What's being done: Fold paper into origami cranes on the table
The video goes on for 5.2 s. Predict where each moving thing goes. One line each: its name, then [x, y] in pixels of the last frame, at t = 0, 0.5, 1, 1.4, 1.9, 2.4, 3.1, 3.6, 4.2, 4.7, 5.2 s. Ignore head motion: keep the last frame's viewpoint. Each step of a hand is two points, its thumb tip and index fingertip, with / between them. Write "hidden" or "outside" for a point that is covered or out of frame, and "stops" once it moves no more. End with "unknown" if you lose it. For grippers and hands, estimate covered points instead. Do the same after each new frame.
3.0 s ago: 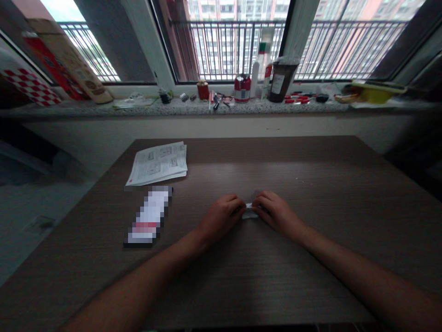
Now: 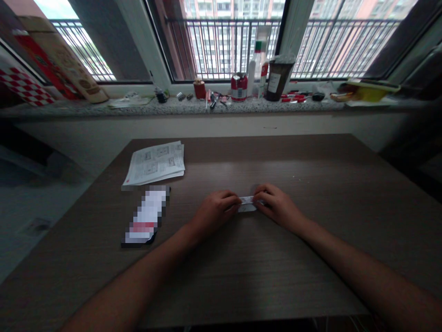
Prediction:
left hand: [238, 206]/[241, 206] [241, 218]/[246, 211] [243, 233]/[250, 211] [243, 233]/[249, 211] [244, 233]/[252, 211] [246, 235]/[252, 212] [240, 220]/[243, 212] [240, 212]/[242, 210] [242, 212]/[243, 205] [242, 212]/[243, 207] [241, 212]/[241, 196]
right hand: [256, 204]/[253, 204] [256, 207]/[251, 205] [254, 219]/[244, 197] [252, 220]/[242, 197] [254, 209]/[247, 187] [255, 207]/[251, 184] [257, 213]/[248, 204] [256, 210]/[247, 207] [257, 205]/[253, 202] [251, 209]/[253, 203] [251, 210]/[252, 202]

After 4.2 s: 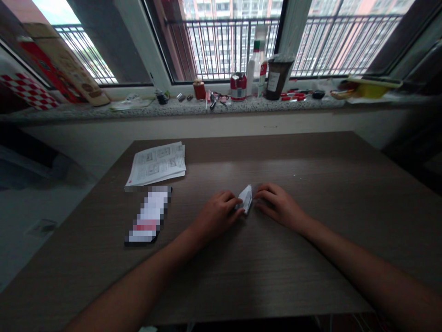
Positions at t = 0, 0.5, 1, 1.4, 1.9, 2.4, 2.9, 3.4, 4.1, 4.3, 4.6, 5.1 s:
left hand: [243, 211]/[244, 204] [243, 211]/[244, 207] [242, 211]/[242, 195] [242, 212]/[246, 200] [242, 212]/[245, 202] [242, 212]/[244, 205] [240, 209]/[242, 208] [239, 211]/[241, 209] [240, 215]/[243, 213] [239, 217]/[244, 214] [238, 219]/[246, 213] [242, 222]/[246, 210]
right hand: [258, 204]/[254, 201] [252, 208]/[254, 202] [252, 209]/[253, 201] [252, 208]/[253, 199] [253, 210]/[253, 201] [253, 211]/[250, 205] [253, 209]/[250, 208] [253, 209]/[250, 210] [254, 218]/[246, 217] [254, 218]/[246, 215] [259, 221]/[245, 214] [258, 220]/[247, 209]

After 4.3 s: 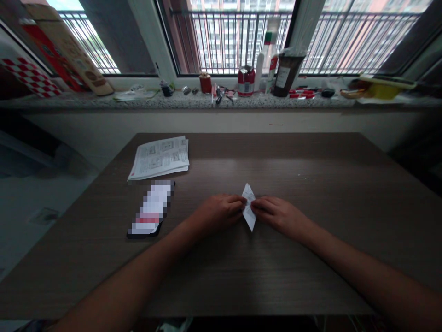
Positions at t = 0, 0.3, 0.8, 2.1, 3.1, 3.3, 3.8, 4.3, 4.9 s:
left hand: [242, 214]/[246, 211] [241, 216]/[249, 210] [244, 219]/[249, 208] [236, 217]/[250, 211] [235, 222]/[251, 211] [235, 221]/[251, 210] [239, 219]/[252, 211] [239, 216]/[249, 209] [242, 210]/[247, 207]

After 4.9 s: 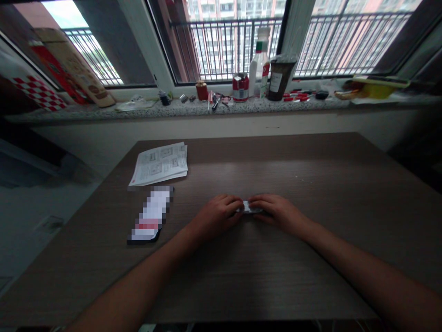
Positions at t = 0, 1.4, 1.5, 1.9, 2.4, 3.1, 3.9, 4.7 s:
left hand: [241, 214]/[245, 210] [239, 208]/[241, 204] [240, 208]/[244, 204] [242, 213]/[240, 213] [243, 213]/[244, 200] [243, 215]/[245, 200] [241, 213]/[245, 208] [242, 220]/[243, 214]
right hand: [254, 217]/[248, 209] [253, 217]/[246, 215] [254, 218]/[245, 215] [253, 215]/[248, 210] [253, 213]/[250, 200] [253, 212]/[250, 197] [254, 211]/[253, 211] [256, 218]/[249, 211]

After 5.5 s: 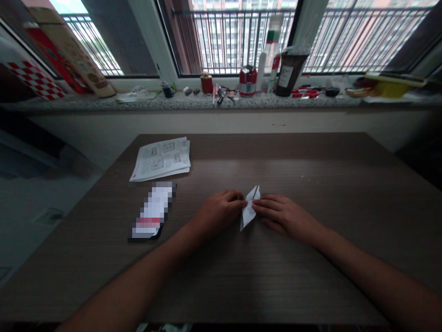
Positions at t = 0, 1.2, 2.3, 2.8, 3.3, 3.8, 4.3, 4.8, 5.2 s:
folded printed paper origami crane: [249, 207] [248, 204] [250, 207] [254, 212] [256, 218] [258, 201] [260, 207] [259, 208] [257, 206]
left hand: [240, 209]/[247, 205] [240, 209]/[248, 206] [243, 210]/[243, 202] [249, 215]/[251, 210] [255, 213]/[253, 216] [248, 199]/[246, 204] [254, 210]/[250, 214] [255, 207]/[253, 211] [254, 206]/[253, 210]
right hand: [263, 219]/[250, 209] [261, 219]/[248, 206] [257, 210]/[250, 203] [258, 211]/[257, 213] [257, 214]/[259, 218] [257, 211]/[258, 215] [260, 207]/[263, 214] [260, 208]/[264, 217] [261, 206]/[266, 217]

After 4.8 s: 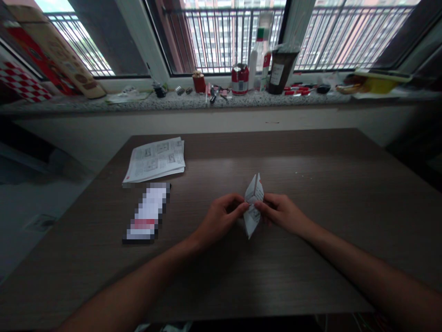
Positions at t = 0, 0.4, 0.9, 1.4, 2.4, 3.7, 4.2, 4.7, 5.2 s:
folded printed paper origami crane: [253, 205] [252, 203] [253, 204] [251, 202] [260, 216] [266, 222] stops
right hand: [254, 205]/[258, 214] [255, 203]/[261, 214] [255, 205]/[261, 215] [254, 204]/[256, 209] [253, 204]/[253, 206] [252, 211]/[253, 212] [251, 211]/[252, 213] [252, 206]/[251, 205] [253, 206]/[252, 206]

